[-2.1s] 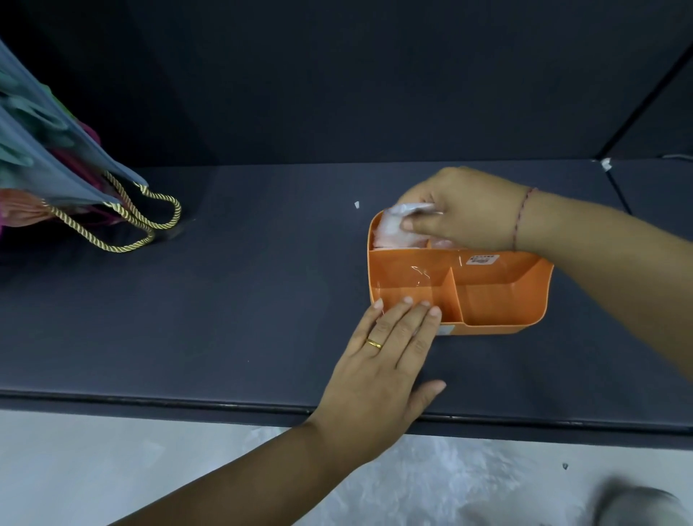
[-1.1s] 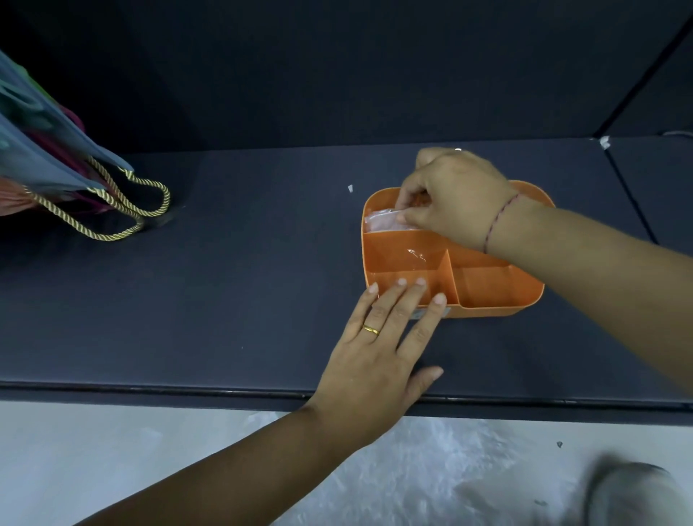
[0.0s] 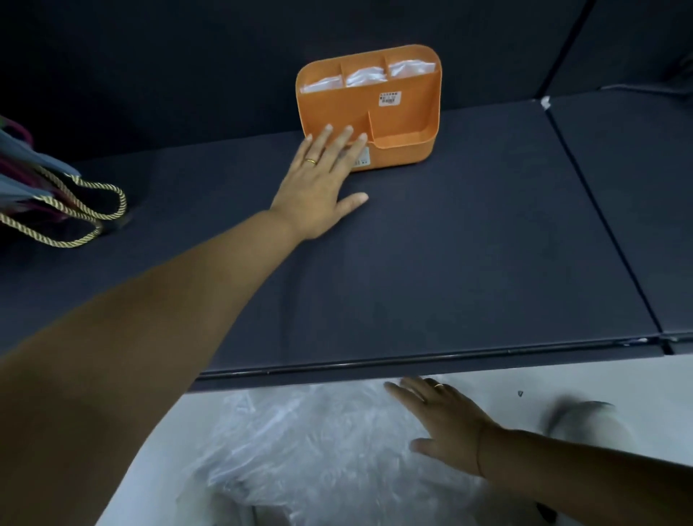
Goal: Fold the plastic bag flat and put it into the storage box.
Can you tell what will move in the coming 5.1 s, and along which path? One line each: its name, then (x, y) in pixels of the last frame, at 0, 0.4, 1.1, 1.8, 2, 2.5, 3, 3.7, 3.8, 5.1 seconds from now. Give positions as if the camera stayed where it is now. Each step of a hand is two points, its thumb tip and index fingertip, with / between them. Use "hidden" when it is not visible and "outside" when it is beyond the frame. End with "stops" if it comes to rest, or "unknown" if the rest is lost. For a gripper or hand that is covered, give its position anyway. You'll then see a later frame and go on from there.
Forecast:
clear plastic bag with handles: hidden hidden (386, 418) (401, 299) (401, 299) (373, 291) (380, 285) (384, 328) (379, 322) (336, 277)
left hand: (363, 192)/(359, 134) (372, 203)/(358, 142) (362, 325)/(352, 273) (360, 261)/(372, 256) (354, 268)/(356, 268) (322, 260)/(330, 278) (303, 253)/(293, 249) (401, 259)/(396, 264) (380, 244)/(379, 256) (265, 234)/(265, 254)
right hand: (405, 431)/(385, 373) (394, 400)/(398, 402) (440, 368)/(415, 320) (433, 211)/(434, 194) (413, 270)/(419, 231) (410, 269)/(417, 276) (467, 225)/(468, 238) (399, 220)/(412, 239) (392, 226)/(391, 235) (476, 204)/(458, 217)

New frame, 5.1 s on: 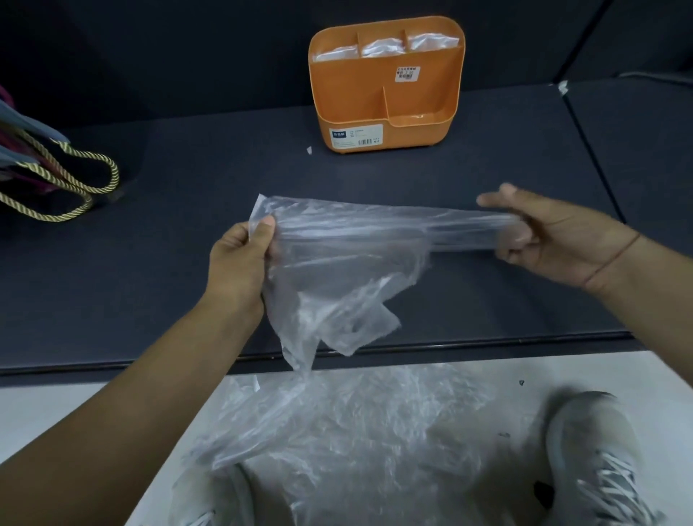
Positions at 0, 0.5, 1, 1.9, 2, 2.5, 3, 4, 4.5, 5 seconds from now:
clear plastic bag with handles: (346, 260) (354, 249) (354, 244) (358, 241) (360, 244) (371, 256) (374, 270) (368, 268) (375, 253) (374, 273)
left hand: (272, 213)/(272, 234) (279, 198)/(283, 219) (272, 202)/(274, 223) (324, 292)/(332, 305) (305, 288)/(312, 303) (278, 304)/(280, 309) (308, 234)/(308, 218) (326, 236)/(302, 197) (348, 291)/(325, 249) (324, 303)/(296, 252)
right hand: (498, 188)/(477, 202) (515, 180)/(489, 187) (512, 195)/(513, 175) (411, 296)/(403, 294) (431, 291)/(423, 283) (541, 273)/(528, 261) (422, 255)/(414, 221) (372, 245)/(396, 194) (344, 300)/(355, 257) (468, 295)/(490, 246)

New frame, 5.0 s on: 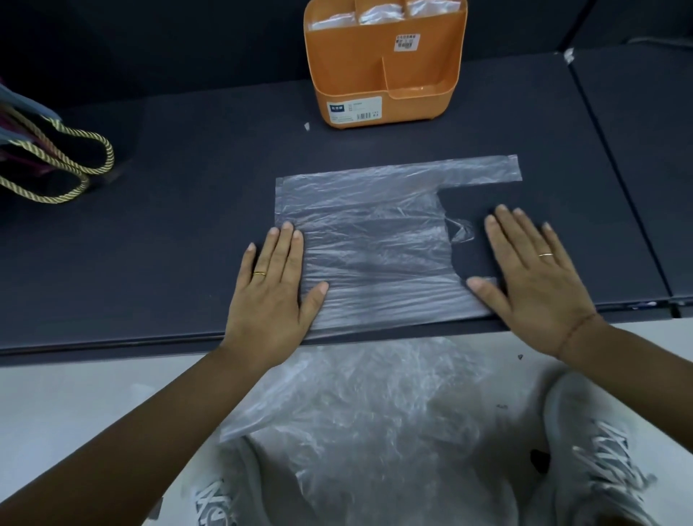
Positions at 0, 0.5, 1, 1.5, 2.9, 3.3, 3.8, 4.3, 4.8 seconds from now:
clear plastic bag with handles: (374, 249) (378, 242) (375, 242) (372, 243) (361, 223) (359, 225) (367, 223) (374, 218) (369, 230)
left hand: (324, 279)/(295, 230) (400, 320)/(371, 254) (418, 316)/(393, 259) (313, 316)/(323, 290) (317, 219)/(306, 189) (331, 235)/(295, 190) (352, 276)/(334, 220) (351, 248)/(356, 233) (338, 266)/(344, 253)
right hand: (468, 269)/(491, 221) (521, 290)/(549, 282) (541, 256)/(538, 247) (582, 314)/(519, 263) (375, 179)/(366, 150) (374, 235)/(383, 180) (428, 256)/(433, 237) (434, 242)/(439, 238) (412, 244)/(400, 241)

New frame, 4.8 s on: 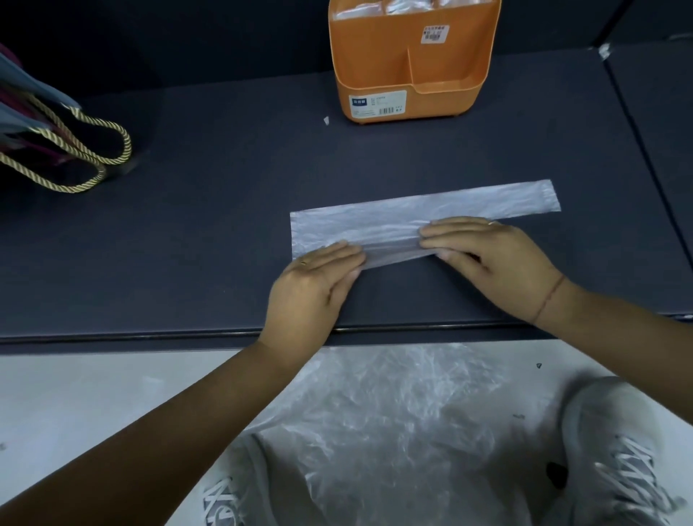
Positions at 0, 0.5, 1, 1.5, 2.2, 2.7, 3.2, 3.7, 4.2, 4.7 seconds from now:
clear plastic bag with handles: (390, 230) (391, 221) (389, 221) (391, 219) (401, 218) (417, 216) (418, 215) (425, 218) (424, 210) (419, 232)
left hand: (356, 265)/(362, 252) (305, 216)/(311, 231) (306, 209)/(303, 222) (305, 210)/(303, 182) (332, 256)/(303, 201) (373, 246)/(341, 189) (406, 263)/(386, 203) (392, 257)/(385, 199) (386, 254)/(381, 195) (487, 319)/(470, 234)
right hand: (434, 246)/(421, 242) (449, 194)/(449, 212) (449, 191)/(453, 197) (456, 198)/(443, 160) (474, 253)/(482, 188) (525, 193)/(541, 169) (538, 190)/(546, 195) (537, 220)/(552, 201) (546, 210)/(558, 213) (563, 294)/(564, 296)

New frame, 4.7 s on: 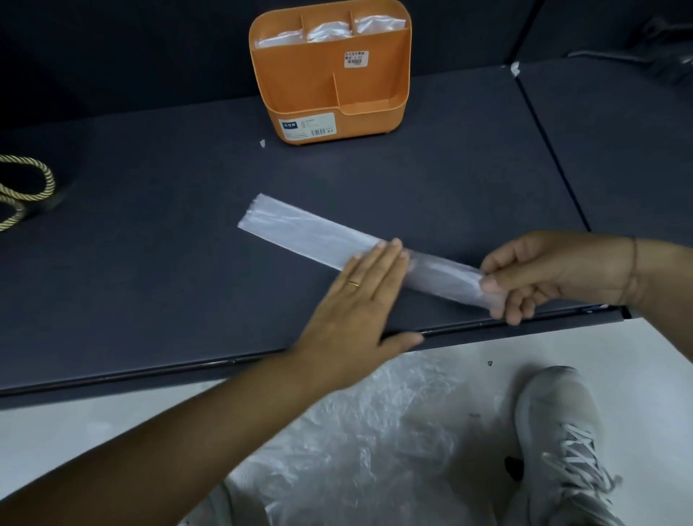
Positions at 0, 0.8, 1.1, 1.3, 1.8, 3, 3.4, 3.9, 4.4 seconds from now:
clear plastic bag with handles: (352, 249) (308, 229) (326, 264) (332, 266) (331, 256) (330, 261) (333, 260) (337, 267) (341, 264)
left hand: (423, 328)/(403, 247) (327, 219)/(357, 210) (302, 220)/(320, 224) (288, 213)/(300, 217) (370, 311)/(333, 249) (378, 360)/(371, 288) (362, 310)/(344, 263) (334, 303)/(347, 276) (329, 268)/(320, 308)
right hand: (481, 300)/(487, 301) (361, 283)/(338, 250) (365, 285)/(362, 288) (368, 287)/(364, 286) (370, 281)/(363, 282) (380, 285)/(393, 292) (373, 300)/(381, 286) (370, 277)/(376, 254) (360, 268)/(366, 273)

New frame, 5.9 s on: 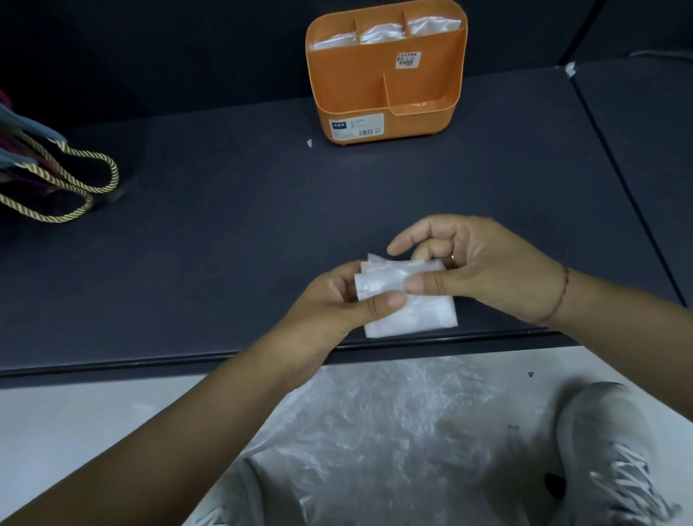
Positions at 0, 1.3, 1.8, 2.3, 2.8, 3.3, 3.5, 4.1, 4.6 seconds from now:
orange storage box: (387, 74) (386, 67) (412, 175) (404, 192) (392, 203) (401, 202) (403, 205) (407, 199) (398, 181)
small folded plastic bag: (334, 42) (334, 42) (347, 159) (341, 185) (344, 221) (356, 210) (358, 212) (359, 204) (338, 168)
clear plastic bag with handles: (406, 300) (471, 258) (461, 212) (474, 208) (444, 211) (445, 215) (445, 225) (439, 222) (442, 207)
left hand: (407, 298)/(396, 274) (385, 136)/(370, 101) (410, 295)/(401, 240) (426, 318)/(412, 257) (434, 336)/(424, 269) (401, 273)/(340, 190) (410, 283)/(340, 189) (402, 277)/(341, 178) (392, 283)/(386, 221)
right hand: (405, 287)/(389, 254) (482, 252)/(461, 243) (470, 199)/(444, 195) (479, 187)/(479, 189) (439, 197)/(441, 201) (446, 203)/(458, 176) (448, 210)/(455, 205) (449, 213)/(450, 227) (449, 362)/(450, 352)

